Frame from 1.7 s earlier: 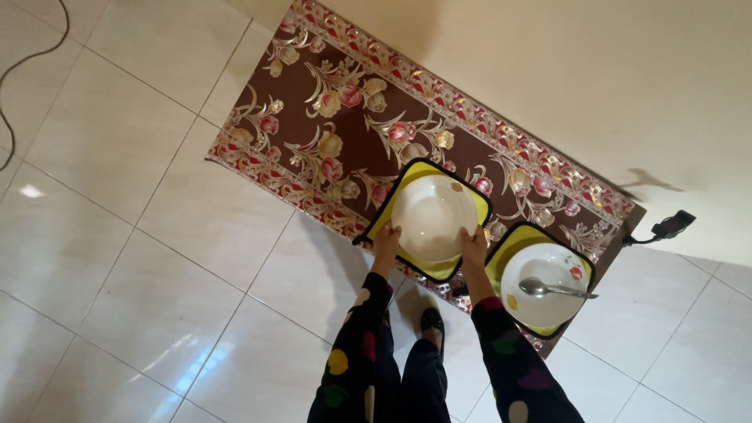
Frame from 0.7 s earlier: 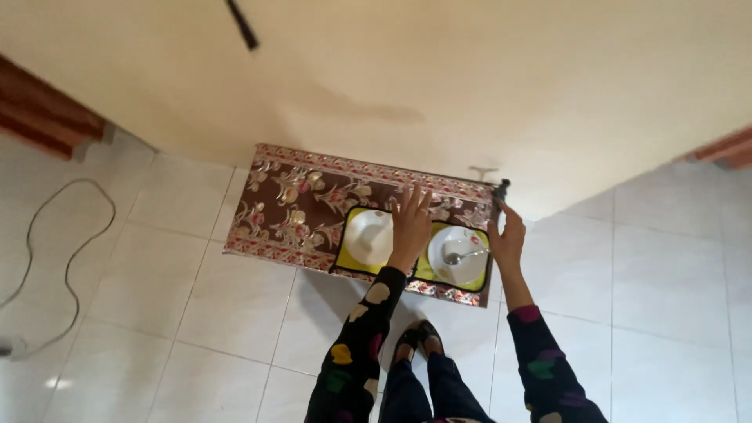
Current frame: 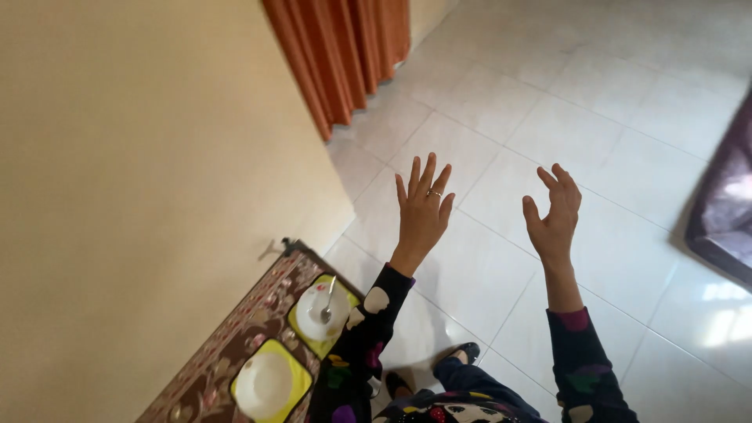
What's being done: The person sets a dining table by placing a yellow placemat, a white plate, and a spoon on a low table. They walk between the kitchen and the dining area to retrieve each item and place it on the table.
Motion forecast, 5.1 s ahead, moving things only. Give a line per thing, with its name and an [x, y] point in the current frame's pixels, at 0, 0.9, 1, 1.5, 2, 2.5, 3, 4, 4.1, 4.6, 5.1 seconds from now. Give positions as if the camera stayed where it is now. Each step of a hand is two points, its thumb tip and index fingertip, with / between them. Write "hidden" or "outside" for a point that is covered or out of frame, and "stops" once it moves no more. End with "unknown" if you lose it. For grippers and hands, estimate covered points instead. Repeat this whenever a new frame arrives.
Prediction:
left hand: [453, 195]/[450, 166] outside outside outside outside outside outside unknown
right hand: [525, 199]/[538, 173] outside outside outside outside outside outside unknown

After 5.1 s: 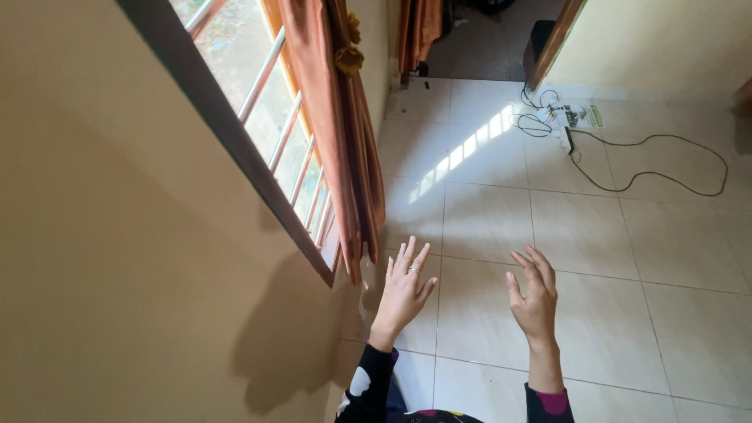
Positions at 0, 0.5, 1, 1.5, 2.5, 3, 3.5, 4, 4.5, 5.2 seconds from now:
left hand: [435, 280]/[427, 246] [433, 178]/[431, 146] [462, 99]/[461, 71] [463, 45]/[461, 22] outside outside outside outside outside outside
right hand: [509, 273]/[515, 253] [489, 181]/[496, 162] [523, 90]/[533, 73] [503, 30]/[508, 17] outside outside outside outside outside outside

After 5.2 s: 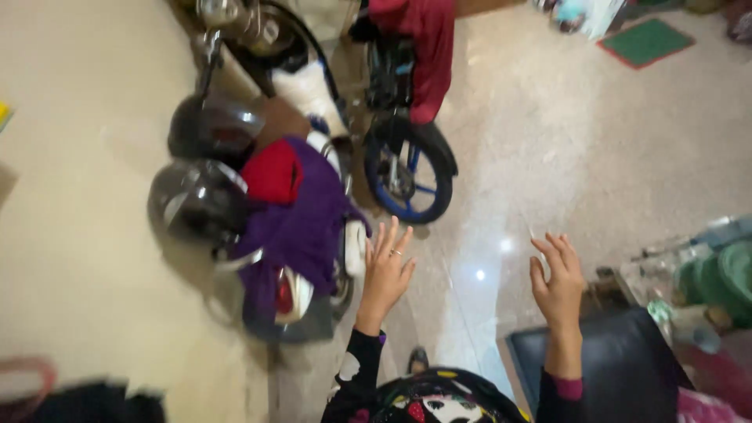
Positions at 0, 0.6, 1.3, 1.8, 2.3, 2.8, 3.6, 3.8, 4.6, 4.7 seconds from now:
left hand: [414, 261]/[409, 228] [491, 132]/[497, 106] [556, 39]/[561, 19] outside outside outside outside outside outside outside
right hand: [536, 258]/[538, 241] [563, 128]/[568, 112] [613, 33]/[618, 22] outside outside outside outside outside outside outside

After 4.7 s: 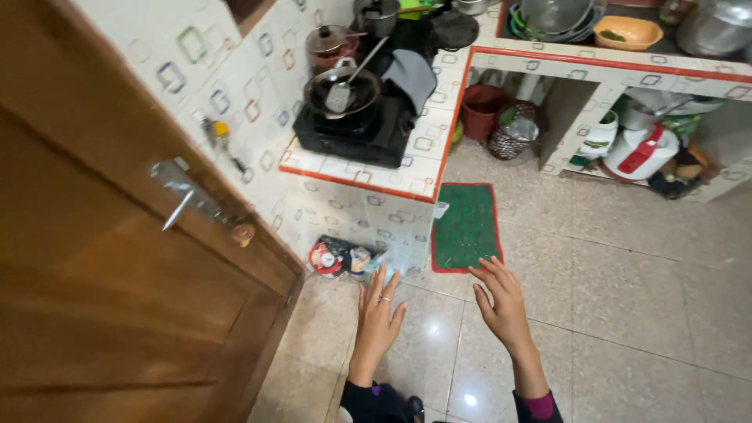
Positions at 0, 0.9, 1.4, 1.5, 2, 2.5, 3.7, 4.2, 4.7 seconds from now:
left hand: [404, 303]/[396, 271] [501, 139]/[505, 113] [550, 78]/[551, 55] [553, 73]/[555, 51] [550, 19]/outside outside outside outside outside
right hand: [476, 286]/[473, 270] [555, 144]/[558, 132] [610, 77]/[611, 68] [610, 70]/[610, 61] [588, 19]/[588, 10] outside outside outside outside

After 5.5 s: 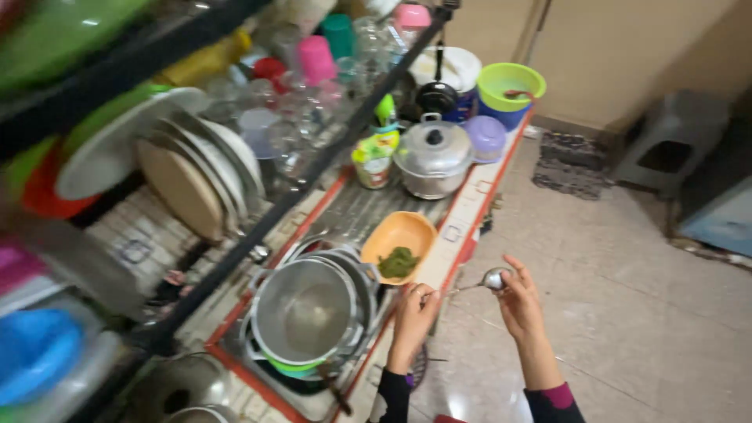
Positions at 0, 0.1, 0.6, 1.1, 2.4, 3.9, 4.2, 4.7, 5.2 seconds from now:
metal spoon: [475, 286] [496, 287] [622, 326] [696, 340] outside hidden hidden hidden hidden
left hand: [437, 293]/[432, 295] [459, 294]/[453, 297] [577, 303]/[579, 311] [653, 285]/[666, 303] outside unknown
right hand: [507, 275]/[507, 258] [531, 275]/[525, 260] [671, 331]/[661, 320] [751, 386]/[748, 373] outside unknown

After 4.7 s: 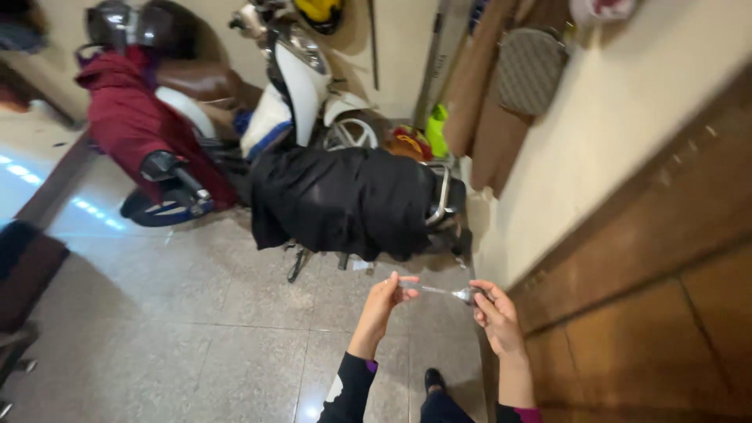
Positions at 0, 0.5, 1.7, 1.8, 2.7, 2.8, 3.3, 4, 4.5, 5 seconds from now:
metal spoon: [441, 291] [376, 229] [131, 178] [120, 177] outside outside outside outside outside outside
left hand: [394, 274]/[416, 280] [338, 245]/[348, 242] [96, 205]/[109, 199] [87, 204]/[101, 199] outside outside outside outside outside outside
right hand: [478, 297]/[473, 284] [398, 214]/[391, 205] [152, 158]/[142, 160] [138, 156]/[128, 159] [5, 149]/outside outside outside outside outside outside

